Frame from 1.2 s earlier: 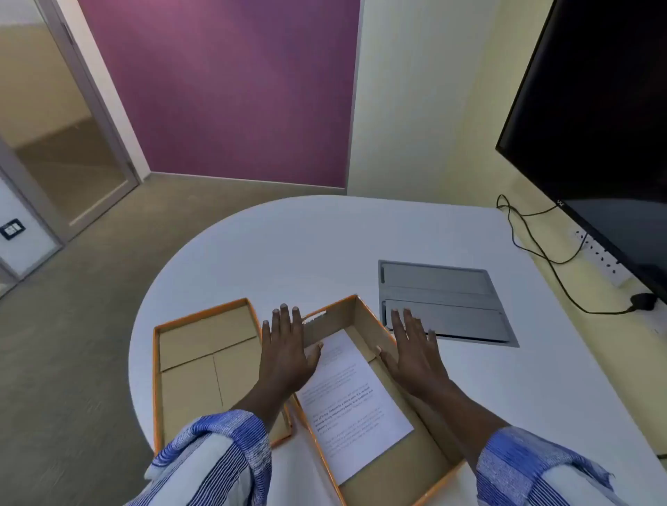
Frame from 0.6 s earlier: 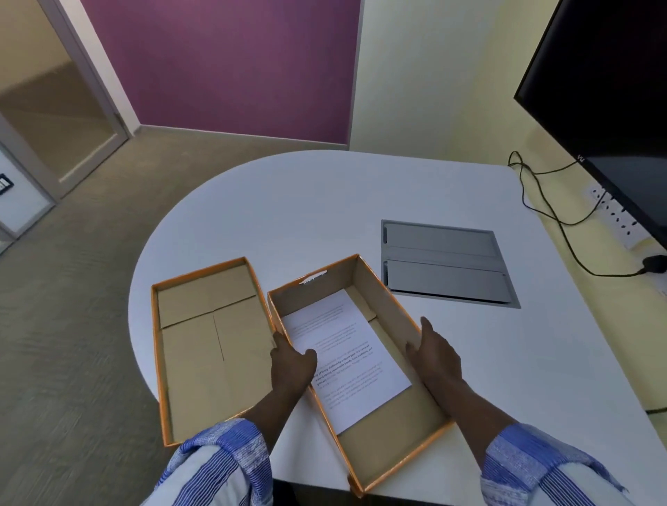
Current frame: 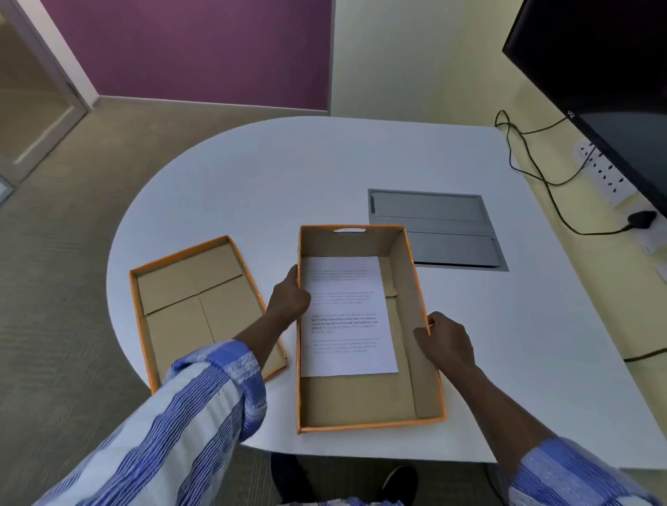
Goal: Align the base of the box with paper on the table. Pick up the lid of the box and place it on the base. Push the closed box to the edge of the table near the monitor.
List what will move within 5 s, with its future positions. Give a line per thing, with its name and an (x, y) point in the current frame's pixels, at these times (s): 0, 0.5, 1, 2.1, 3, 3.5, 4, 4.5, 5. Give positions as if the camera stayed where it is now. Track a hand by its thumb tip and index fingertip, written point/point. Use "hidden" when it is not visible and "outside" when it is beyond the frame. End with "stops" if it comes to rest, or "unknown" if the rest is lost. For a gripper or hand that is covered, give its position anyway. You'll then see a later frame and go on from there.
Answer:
orange box base with paper inside: (363, 329) (358, 330) (355, 411) stops
orange box lid: (200, 311) (200, 311) (200, 311) (152, 293) (240, 259) (363, 281) (362, 306) (361, 307) (360, 323)
left hand: (304, 292)/(300, 266) (316, 286)/(305, 266) (206, 322)/(185, 317) (137, 319)/(137, 324) (179, 261)/(182, 274) (297, 252)/(301, 266) (316, 280)/(300, 271) (303, 289)/(299, 292) (297, 326)/(294, 331)
right hand: (421, 331)/(425, 333) (409, 340)/(427, 327) (291, 309)/(307, 273) (175, 305)/(198, 300) (287, 225)/(290, 225) (434, 272)/(425, 269) (406, 309)/(418, 296) (413, 315)/(420, 321) (420, 339)/(420, 345)

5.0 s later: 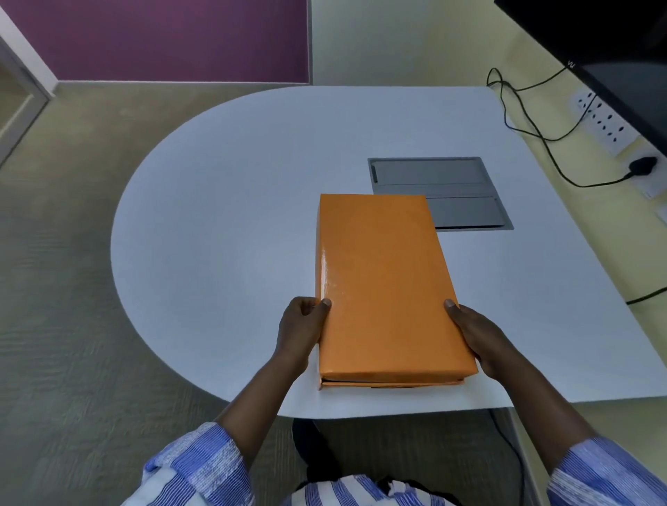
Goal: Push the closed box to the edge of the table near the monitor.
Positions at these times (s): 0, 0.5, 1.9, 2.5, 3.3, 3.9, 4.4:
orange box lid: (388, 287) (385, 293) (382, 296) (382, 301) (383, 299) (510, 291) (586, 304)
left hand: (324, 296)/(319, 303) (349, 350)/(324, 361) (365, 302)/(327, 276) (362, 261)/(333, 231) (337, 256)/(346, 272) (484, 247)/(465, 261) (566, 268)/(531, 274)
right hand: (446, 298)/(443, 305) (445, 350)/(446, 346) (417, 304)/(439, 268) (391, 260)/(417, 230) (418, 259)/(435, 256) (567, 245)/(567, 246) (643, 255)/(641, 260)

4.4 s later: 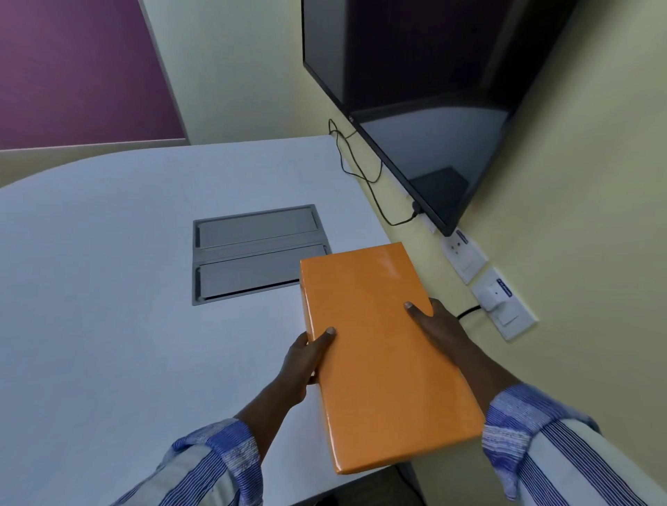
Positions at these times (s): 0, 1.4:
orange box lid: (384, 353) (407, 331)
left hand: (333, 328)/(324, 332) (296, 338)/(269, 322)
right hand: (406, 299)/(421, 299) (310, 316)/(335, 282)

